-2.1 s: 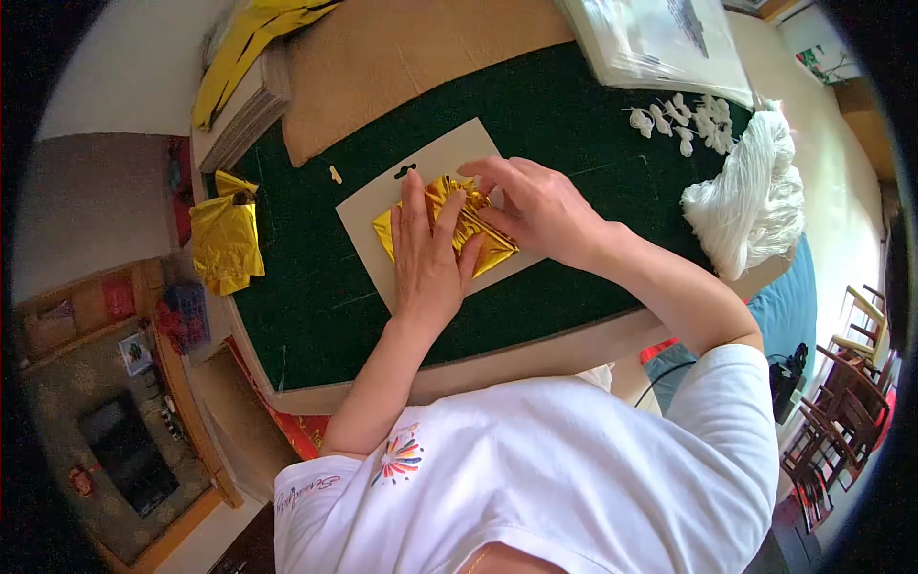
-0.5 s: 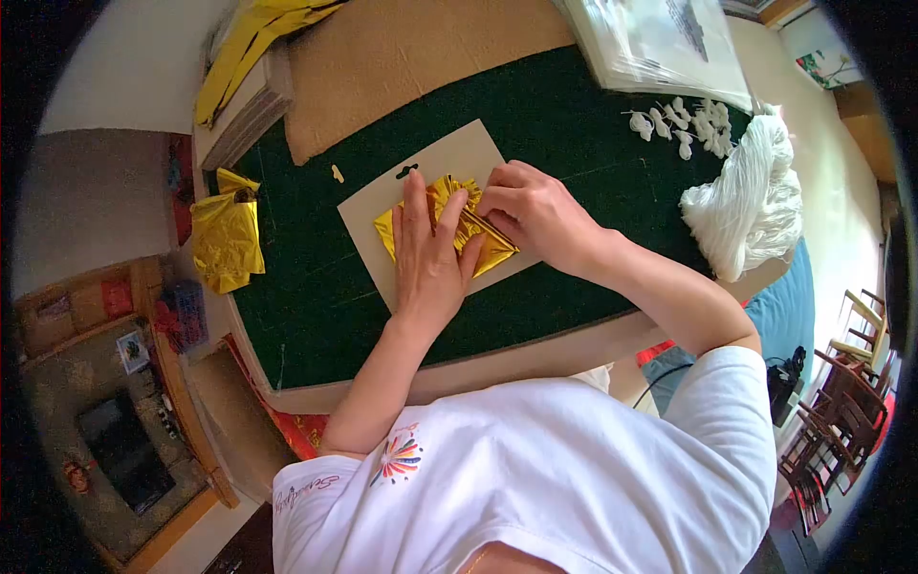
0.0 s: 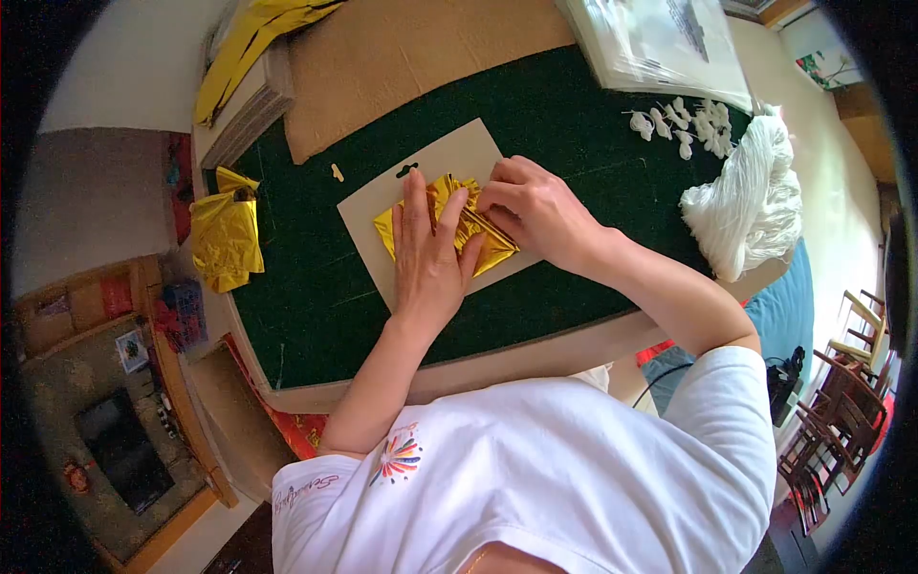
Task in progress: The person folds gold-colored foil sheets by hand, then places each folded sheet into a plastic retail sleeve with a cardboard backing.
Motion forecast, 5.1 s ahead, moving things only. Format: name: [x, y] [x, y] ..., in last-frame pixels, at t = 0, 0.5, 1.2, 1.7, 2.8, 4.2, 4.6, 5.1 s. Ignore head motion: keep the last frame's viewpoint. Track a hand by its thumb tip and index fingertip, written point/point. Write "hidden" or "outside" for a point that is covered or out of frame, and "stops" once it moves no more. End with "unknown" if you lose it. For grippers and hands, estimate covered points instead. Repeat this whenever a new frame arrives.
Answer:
right hand: [492, 212]/[490, 206] [504, 225]/[489, 213] [516, 239]/[489, 222] [507, 223]/[479, 204] [495, 213]/[487, 204] [499, 224]/[488, 211] [482, 197]/[483, 184] [484, 204]/[490, 174]

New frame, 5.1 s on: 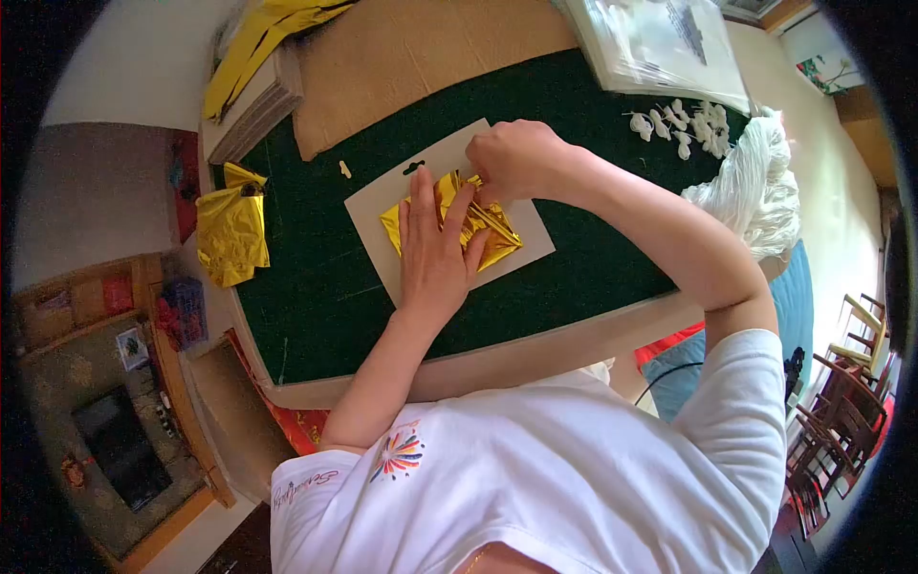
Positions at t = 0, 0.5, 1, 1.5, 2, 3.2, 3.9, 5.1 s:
folded gold foil sheet: [452, 225] [451, 225] [451, 226] [451, 225] [452, 224] [444, 225] [448, 227] [436, 236]
left hand: [482, 235]/[470, 183] [482, 235]/[470, 183] [481, 235]/[467, 184] [483, 233]/[452, 184] [482, 233]/[473, 196] [482, 232]/[486, 185] [485, 230]/[466, 181] [341, 264]/[354, 241]
right hand: [489, 201]/[495, 172] [492, 201]/[498, 186] [491, 194]/[498, 177] [497, 196]/[496, 181] [493, 199]/[501, 196] [514, 253]/[495, 214] [502, 175]/[476, 138] [425, 243]/[404, 201]

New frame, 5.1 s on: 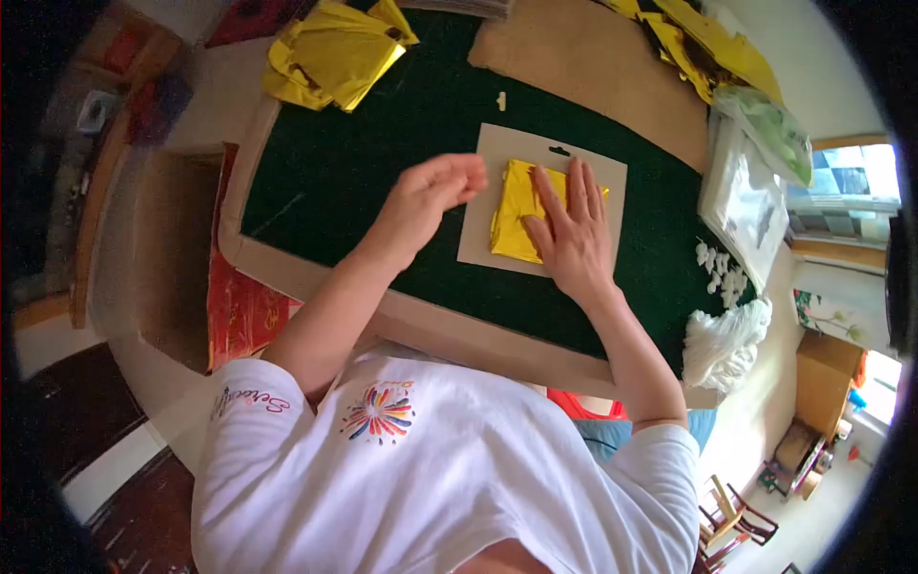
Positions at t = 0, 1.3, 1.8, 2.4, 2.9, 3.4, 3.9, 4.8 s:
left hand: [465, 171]/[480, 162] [487, 170]/[493, 157] [491, 191]/[501, 181] [510, 172]/[508, 169] [502, 192]/[498, 187] [498, 202]/[505, 197] [497, 199]/[505, 185] [506, 188]/[507, 176]

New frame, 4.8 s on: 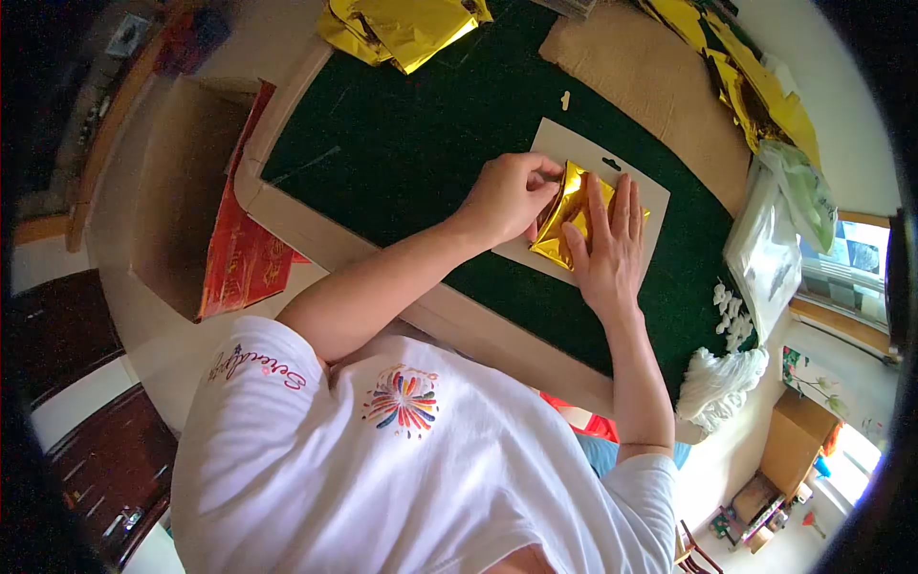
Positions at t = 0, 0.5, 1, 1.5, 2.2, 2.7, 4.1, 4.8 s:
left hand: [555, 189]/[558, 177] [554, 178]/[566, 166] [567, 182]/[566, 165] [561, 190]/[560, 181] [537, 209]/[546, 201] [550, 200]/[553, 182] [555, 195]/[555, 168] [551, 189]/[555, 179]

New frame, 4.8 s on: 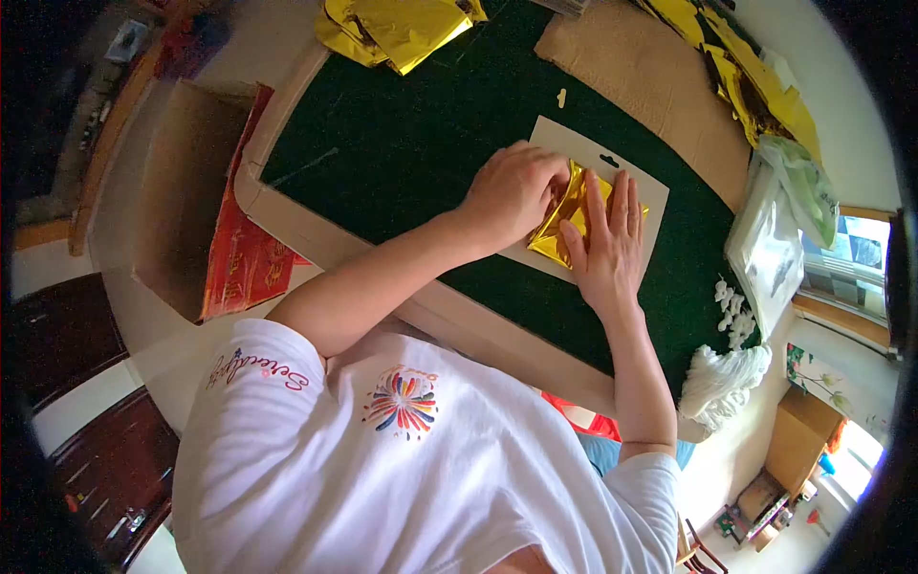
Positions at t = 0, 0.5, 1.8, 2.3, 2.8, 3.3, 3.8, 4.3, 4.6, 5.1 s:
left hand: [548, 186]/[552, 176] [552, 180]/[552, 177] [540, 199]/[539, 195] [531, 200]/[527, 196] [542, 205]/[544, 201] [555, 210]/[549, 202] [564, 203]/[552, 222] [564, 202]/[551, 206] [562, 210]/[553, 200] [556, 216]/[554, 204]

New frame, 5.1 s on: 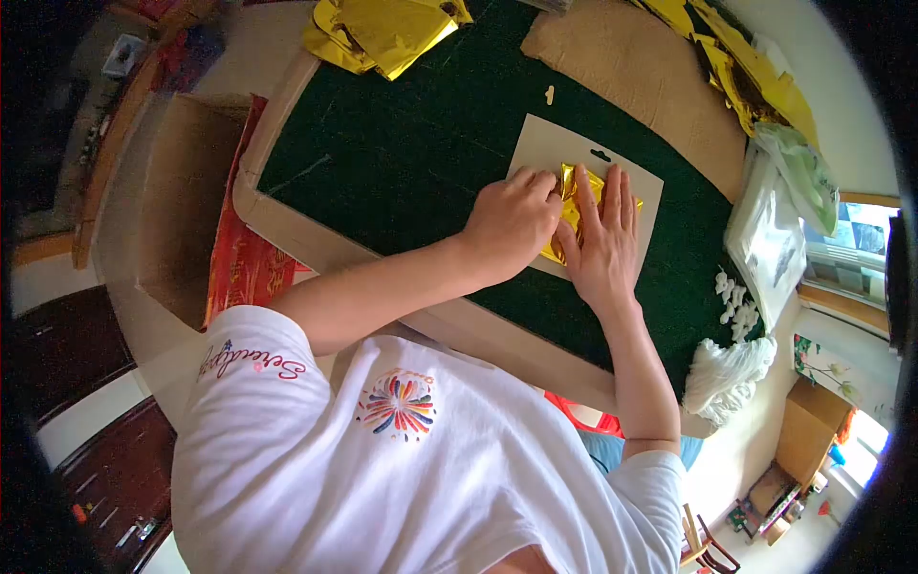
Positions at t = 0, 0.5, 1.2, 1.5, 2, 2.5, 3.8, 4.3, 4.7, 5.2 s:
left hand: [547, 213]/[545, 201] [559, 197]/[555, 190] [559, 201]/[557, 194] [556, 206]/[552, 197] [556, 211]/[558, 191] [554, 190]/[553, 175] [561, 180]/[566, 184] [555, 177]/[562, 143] [559, 159]/[578, 127] [489, 235]/[514, 224]

